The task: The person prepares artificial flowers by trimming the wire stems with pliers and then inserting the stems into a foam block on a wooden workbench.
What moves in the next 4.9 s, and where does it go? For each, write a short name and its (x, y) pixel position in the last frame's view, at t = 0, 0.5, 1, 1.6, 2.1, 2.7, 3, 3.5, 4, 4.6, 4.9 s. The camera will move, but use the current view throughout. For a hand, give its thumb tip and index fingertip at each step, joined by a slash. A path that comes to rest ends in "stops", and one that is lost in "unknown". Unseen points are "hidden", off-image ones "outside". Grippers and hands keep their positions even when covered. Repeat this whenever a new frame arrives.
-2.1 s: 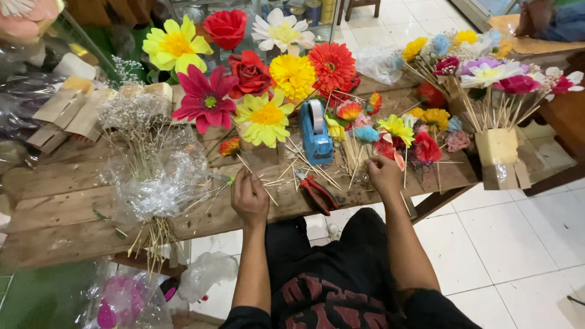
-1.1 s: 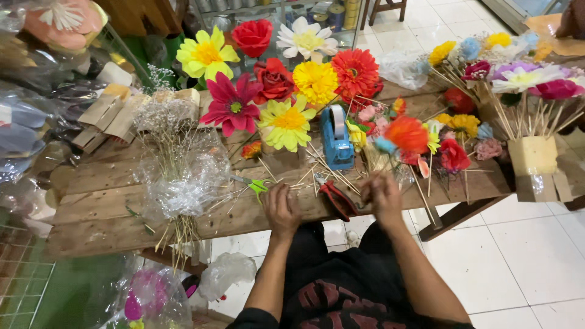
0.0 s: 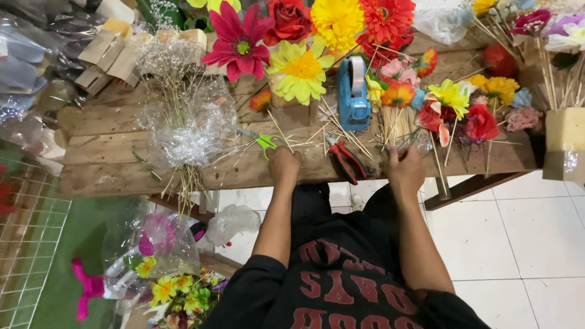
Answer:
orange artificial flower on a stick: (261, 101) (196, 113) (216, 101) (221, 88) (158, 37) (156, 28) (161, 31) (177, 31) (177, 30) (184, 31) (143, 38)
orange artificial flower on a stick: (399, 94) (390, 108) stops
red-handled pliers: (345, 158) (341, 153) (317, 186) (320, 184) (345, 186) (306, 195) stops
left hand: (296, 155)/(293, 160) (278, 151)/(276, 153) (293, 146)/(290, 151) (300, 145)/(298, 147) (245, 82)/(251, 81) (249, 75)/(252, 74) (250, 68)/(250, 66) (256, 67)/(259, 68) (259, 77)/(268, 78) (250, 72)/(259, 64) (235, 81)/(245, 77)
right hand: (389, 151)/(399, 160) (344, 166)/(348, 171) (319, 215)/(314, 201) (318, 200)/(322, 199) (341, 155)/(349, 158) (304, 99)/(308, 82) (308, 101)/(310, 87) (307, 103)/(309, 93) (301, 101)/(310, 98) (302, 91)/(309, 88) (307, 91)/(309, 91)

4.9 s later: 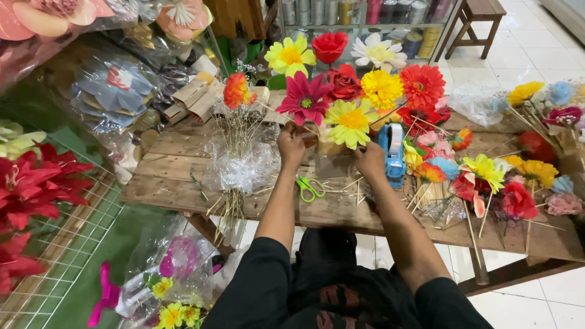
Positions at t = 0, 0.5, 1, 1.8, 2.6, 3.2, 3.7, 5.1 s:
orange artificial flower on a stick: (238, 90) (240, 101) (254, 93) (249, 100) (259, 105) (288, 91) (286, 103) (299, 43)
foam block holding a flower arrangement: (334, 152) (334, 152) (334, 152) (334, 152) (341, 151) (340, 131) (334, 125) (352, 165)
left hand: (299, 129)/(308, 128) (303, 126)/(308, 126) (313, 125)/(318, 127) (309, 125)/(312, 128) (316, 129)/(323, 132) (333, 119)/(335, 125) (324, 132)/(331, 138) (343, 118)/(344, 126)
right hand: (355, 147)/(357, 147) (353, 149)/(355, 151) (351, 148)/(354, 148) (352, 150)/(354, 152) (355, 139)/(357, 133) (342, 162)/(350, 141) (337, 141)/(349, 138) (359, 172)/(353, 160)

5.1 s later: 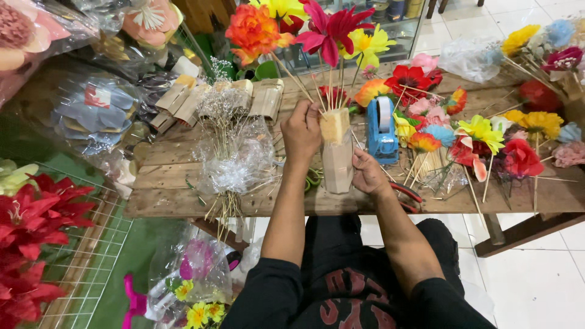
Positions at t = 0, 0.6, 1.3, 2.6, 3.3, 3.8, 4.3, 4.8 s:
orange artificial flower on a stick: (253, 32) (286, 14) (291, 26) (238, 76) (238, 78) (237, 75) (241, 72) (240, 69)
foam block holding a flower arrangement: (336, 151) (340, 154) (341, 154) (329, 136) (324, 140) (327, 141) (328, 140) (324, 134)
left hand: (316, 105)/(320, 112) (326, 106)/(327, 113) (333, 114)/(327, 121) (312, 130)/(305, 122) (291, 117)/(294, 118) (296, 118)/(301, 121) (300, 116)/(304, 119) (301, 115)/(298, 106)
right hand: (347, 156)/(341, 144) (350, 159)/(344, 147) (351, 157)/(346, 144) (331, 152)/(337, 135) (324, 149)/(333, 132) (324, 151)/(341, 127) (329, 148)/(339, 126) (324, 145)/(343, 121)

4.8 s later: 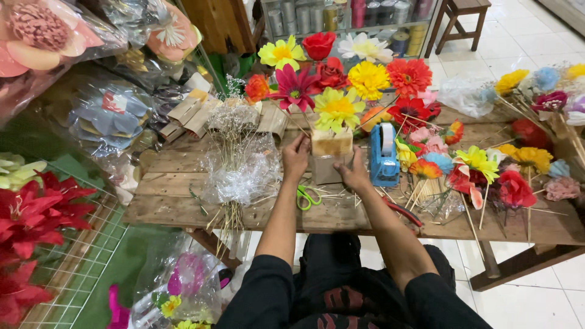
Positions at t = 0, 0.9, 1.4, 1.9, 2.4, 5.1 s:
orange artificial flower on a stick: (257, 88) (257, 89) (273, 90) (259, 97) stops
left hand: (312, 134)/(309, 126) (328, 165)/(312, 146) (316, 193)/(315, 189) (314, 191)/(315, 185) (313, 189)/(308, 186) (321, 196)/(324, 194)
right hand: (331, 164)/(350, 143) (329, 159)/(347, 134) (334, 176)/(349, 155) (342, 162)/(347, 138) (332, 165)/(346, 136) unknown

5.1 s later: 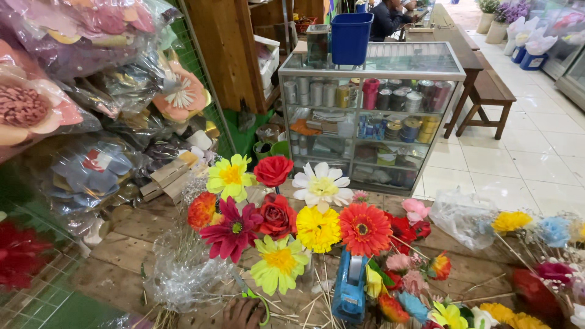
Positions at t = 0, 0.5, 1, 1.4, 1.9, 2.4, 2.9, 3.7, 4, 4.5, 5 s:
orange artificial flower on a stick: (393, 308) (393, 308) (393, 308) (393, 308) (393, 308) (429, 303) outside (244, 316) (206, 294) (221, 295) (221, 298)
left hand: (261, 312)/(266, 309) (255, 324)/(262, 310) (242, 323)/(251, 311) (248, 323)/(251, 304) outside outside outside outside outside outside outside

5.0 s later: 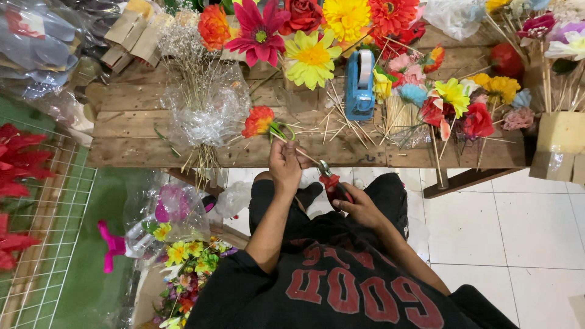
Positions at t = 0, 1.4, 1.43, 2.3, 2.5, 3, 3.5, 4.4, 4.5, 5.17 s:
orange artificial flower on a stick: (214, 27) (214, 27) (214, 27) (214, 27) (214, 27) (214, 27) (214, 27) outside outside outside
orange artificial flower on a stick: (259, 122) (252, 122) (251, 121) (264, 67) (264, 66) (260, 69) (259, 68) (259, 29) (258, 22) (262, 23)
red-handled pliers: (334, 187) (357, 160) (360, 156) (363, 140) stops
foam block holding a flower arrangement: (305, 92) (305, 92) (305, 92) (305, 92) (305, 92) (305, 92) (305, 92) (304, 72) (304, 69) (305, 67)
left hand: (296, 146)/(302, 151) (291, 137)/(291, 140) (288, 136)/(289, 139) (254, 70)/(253, 74) (216, 93)/(215, 95) (199, 98)/(198, 97) (264, 50)/(257, 49) (284, 44)/(283, 42) (283, 38)/(284, 40) (286, 36)/(285, 37)
right hand: (335, 207)/(333, 197) (351, 177)/(362, 169) (355, 174)/(366, 166) (321, 90)/(326, 74) (322, 89)/(326, 74) (321, 87)/(319, 68) (320, 90)/(320, 71) (316, 77)/(315, 44) stops

